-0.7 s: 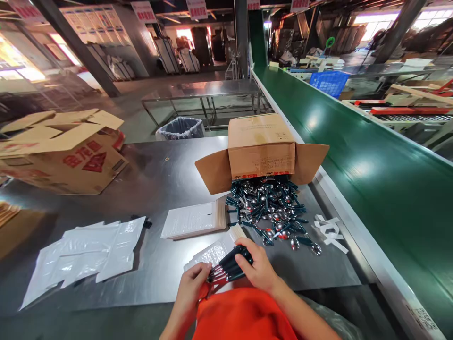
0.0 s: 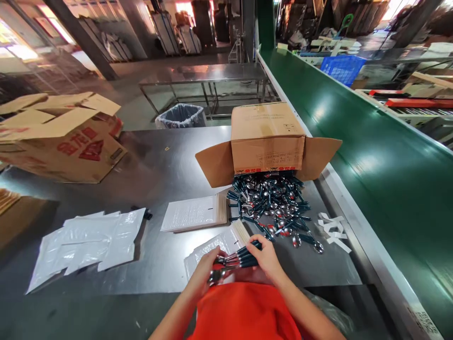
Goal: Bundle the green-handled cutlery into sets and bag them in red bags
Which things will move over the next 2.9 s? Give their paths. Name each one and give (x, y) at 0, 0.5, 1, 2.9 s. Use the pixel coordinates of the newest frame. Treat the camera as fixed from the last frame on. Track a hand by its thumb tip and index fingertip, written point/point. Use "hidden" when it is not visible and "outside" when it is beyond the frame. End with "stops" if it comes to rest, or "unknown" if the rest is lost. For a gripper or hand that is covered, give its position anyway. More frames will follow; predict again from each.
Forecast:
bundle of green-handled spoons: (236, 260) (263, 246) (260, 243) hidden
translucent red plastic bag: hidden (226, 265) (223, 264) (243, 270)
left hand: (221, 244)/(225, 257) (232, 246)/(240, 242) (235, 243)/(234, 245) (227, 269)/(210, 262)
right hand: (247, 244)/(249, 246) (273, 236)/(275, 240) (273, 236)/(274, 241) (260, 283)/(243, 265)

